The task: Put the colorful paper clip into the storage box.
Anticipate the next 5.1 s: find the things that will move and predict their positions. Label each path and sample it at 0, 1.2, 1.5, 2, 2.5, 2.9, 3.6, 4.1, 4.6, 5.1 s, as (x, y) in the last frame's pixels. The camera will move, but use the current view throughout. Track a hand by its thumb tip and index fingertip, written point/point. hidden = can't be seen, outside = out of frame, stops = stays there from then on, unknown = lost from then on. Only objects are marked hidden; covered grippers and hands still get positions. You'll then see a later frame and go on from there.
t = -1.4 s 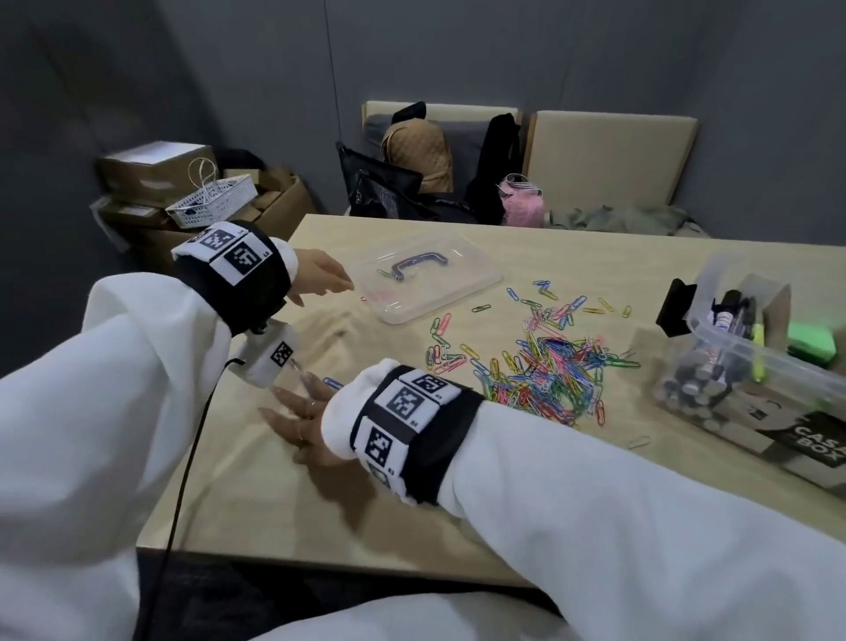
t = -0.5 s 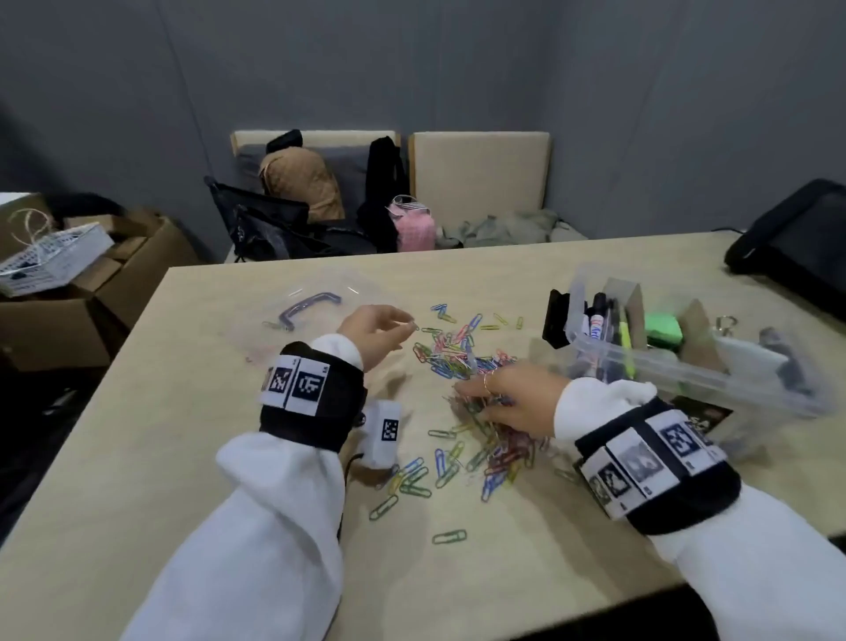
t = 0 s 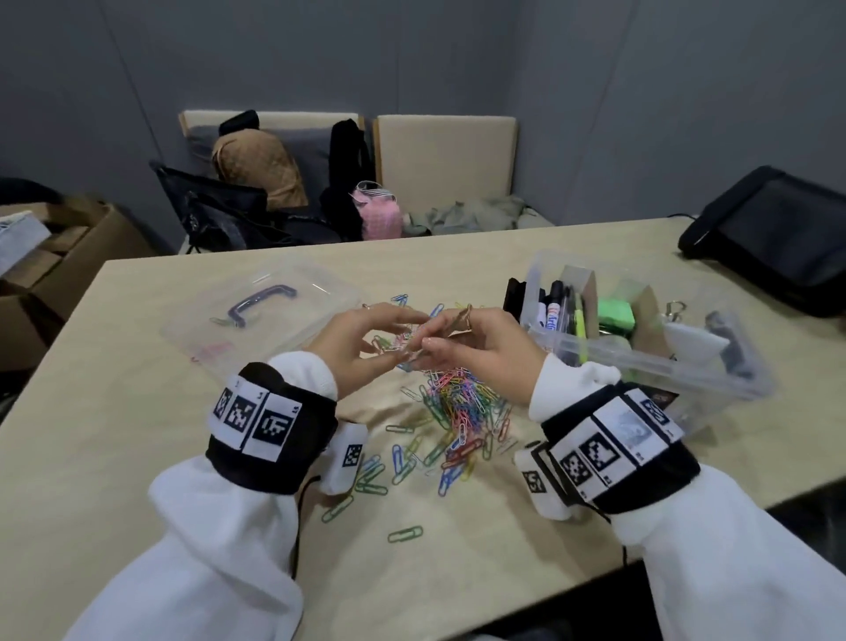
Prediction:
small bunch of blue and pink paper clips: hidden hidden hidden hidden (447, 362) (486, 333) (497, 331) (496, 337) (555, 312) (722, 287)
small bunch of linked paper clips: hidden hidden hidden hidden hidden hidden hidden (419, 383) (436, 319) (601, 249)
left hand: (406, 352)/(427, 318) (416, 344)/(420, 343) (409, 352)/(409, 351) (417, 377)/(415, 366) (432, 420)/(436, 381) (446, 431)/(443, 384) (429, 413)/(440, 405) (425, 373)/(429, 363) (439, 304)/(443, 293) (600, 245)/(596, 235)
right hand: (426, 345)/(416, 346) (557, 302)/(587, 302) (445, 367)/(470, 363) (464, 416)/(450, 414) (452, 366)/(449, 359) (486, 329)/(482, 323) (493, 323)/(496, 319) (495, 331)/(492, 323) (555, 310)/(552, 299) (728, 278)/(718, 271)

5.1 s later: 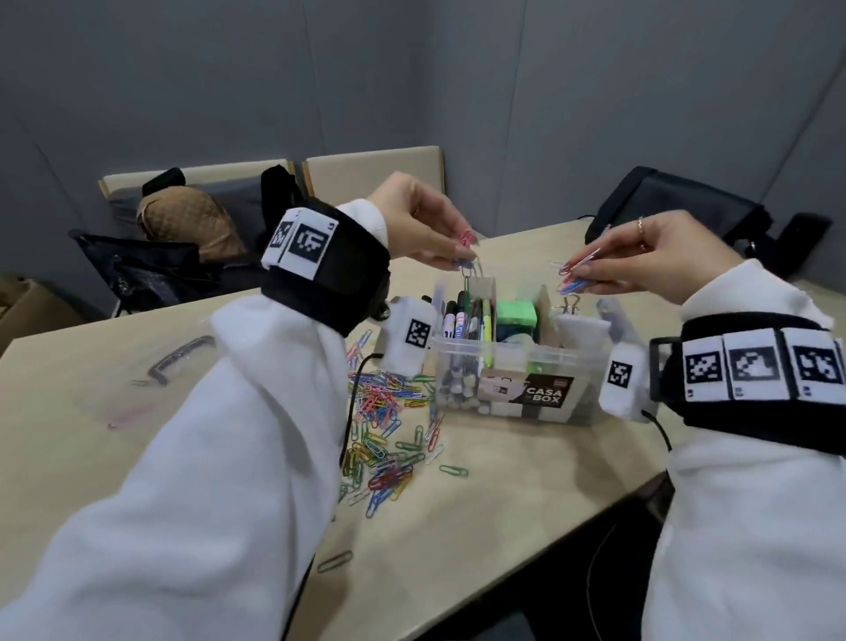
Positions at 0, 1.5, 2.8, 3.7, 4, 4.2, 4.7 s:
small bunch of blue and pink paper clips: (574, 279) (604, 323) hidden hidden hidden hidden hidden
small bunch of linked paper clips: (469, 260) (578, 306) hidden hidden hidden hidden hidden
left hand: (465, 257)/(464, 248) (567, 308)/(574, 306) (346, 365)/(361, 338) (357, 440)/(360, 397) (361, 434)/(374, 412) (359, 440)/(367, 419) (348, 424)/(352, 417)
right hand: (576, 271)/(569, 266) (602, 314)/(603, 319) (372, 407)/(362, 371) (414, 451)/(412, 413) (408, 431)/(405, 416) (421, 432)/(412, 420) (398, 427)/(398, 412)

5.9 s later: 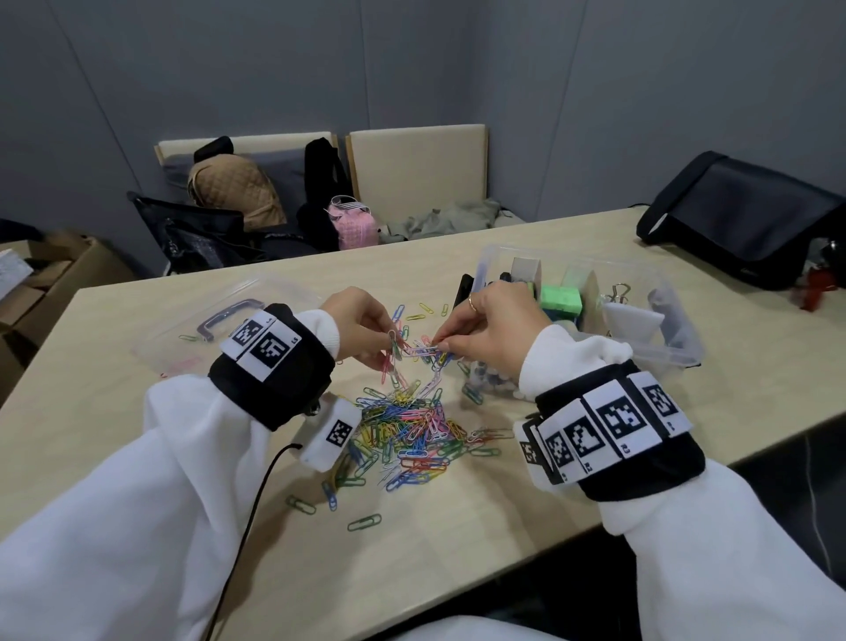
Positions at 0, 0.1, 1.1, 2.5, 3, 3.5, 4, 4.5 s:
bunch of red and green paper clips: (393, 354) (391, 337) (629, 285) hidden hidden hidden hidden hidden
bunch of mixed-color paper clips: (431, 357) (434, 349) (666, 325) hidden hidden hidden hidden hidden
left hand: (382, 344)/(392, 347) (378, 328)/(391, 332) (614, 282)/(624, 279) (482, 277)/(487, 280) (398, 434)/(392, 393) (397, 402)/(397, 393) (411, 405)/(416, 383) (396, 403)/(399, 392)
right hand: (440, 344)/(435, 341) (444, 336)/(439, 331) (679, 313)/(674, 303) (518, 288)/(551, 307) (446, 461)/(431, 395) (450, 413)/(437, 412) (443, 418)/(443, 403) (447, 430)/(431, 418)

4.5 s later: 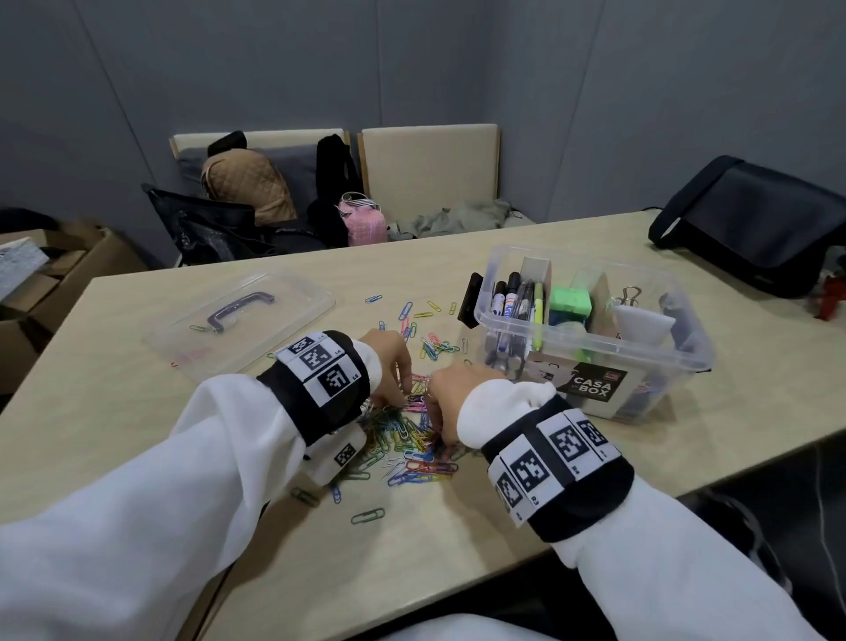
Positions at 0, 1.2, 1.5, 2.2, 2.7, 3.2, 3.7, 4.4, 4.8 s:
tangle of pink and green paper clips: (400, 404) (458, 297) (547, 264) (650, 271) (677, 283) (662, 319) (650, 329) hidden hidden
small bunch of colorful paper clips: (438, 443) (560, 308) (643, 297) (665, 325) hidden hidden hidden hidden hidden
left hand: (402, 399)/(405, 389) (453, 292)/(457, 279) (535, 261)/(540, 250) (644, 267)/(645, 257) (670, 283)/(673, 270) (649, 324)/(648, 315) (653, 323)/(646, 318) (621, 321)/(632, 316) (491, 299)/(503, 300)
right hand: (453, 428)/(437, 415) (560, 312)/(566, 308) (651, 307)/(652, 305) (659, 317)/(665, 319) (652, 322)/(674, 310) (676, 327)/(672, 319) (662, 330)/(674, 322) (650, 337)/(660, 332) (557, 317)/(570, 310)

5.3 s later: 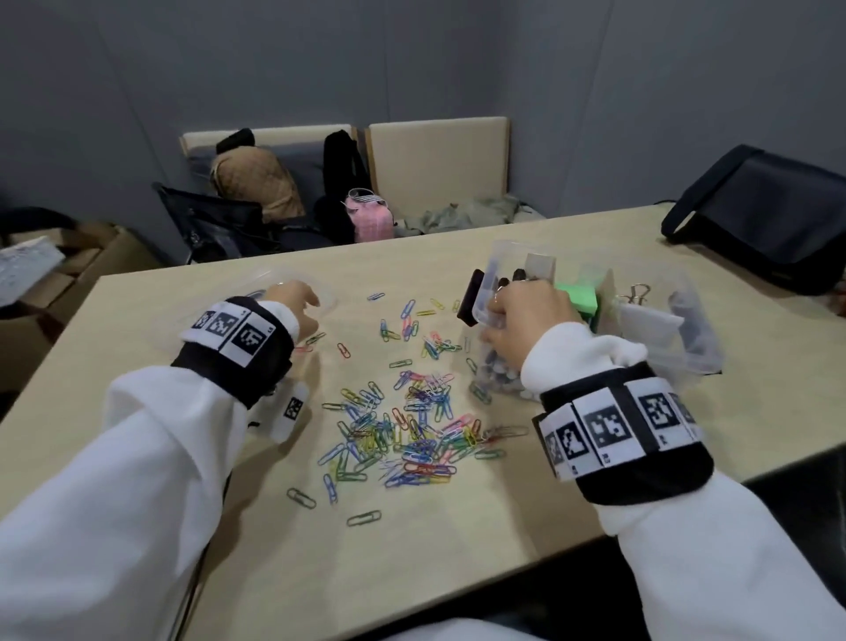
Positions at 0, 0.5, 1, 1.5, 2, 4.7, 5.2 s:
clear plastic lid with handle: (241, 299) (241, 299) (241, 299) (241, 299) (252, 300) hidden (244, 268)
left hand: (310, 321)/(318, 306) (322, 367)/(321, 360) (379, 361)/(336, 331) (282, 339)/(259, 298) (273, 356)/(247, 322) unknown
right hand: (496, 319)/(501, 319) (491, 324)/(498, 331) (488, 327)/(499, 335) (474, 334)/(494, 327) (361, 334)/(372, 312) unknown

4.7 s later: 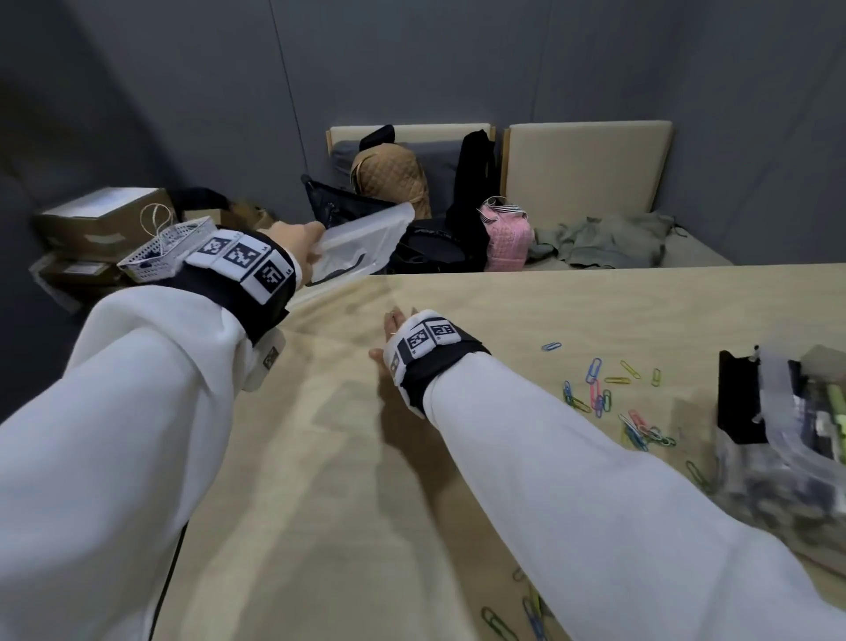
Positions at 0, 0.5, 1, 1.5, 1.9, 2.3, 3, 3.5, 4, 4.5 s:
clear plastic lid with handle: hidden (434, 310) (412, 341) (394, 342) stops
pile of colorful paper clips: (529, 611) (529, 611) (626, 613) (625, 577) (628, 567) (620, 547) (638, 574) (642, 574) (636, 558) (612, 547)

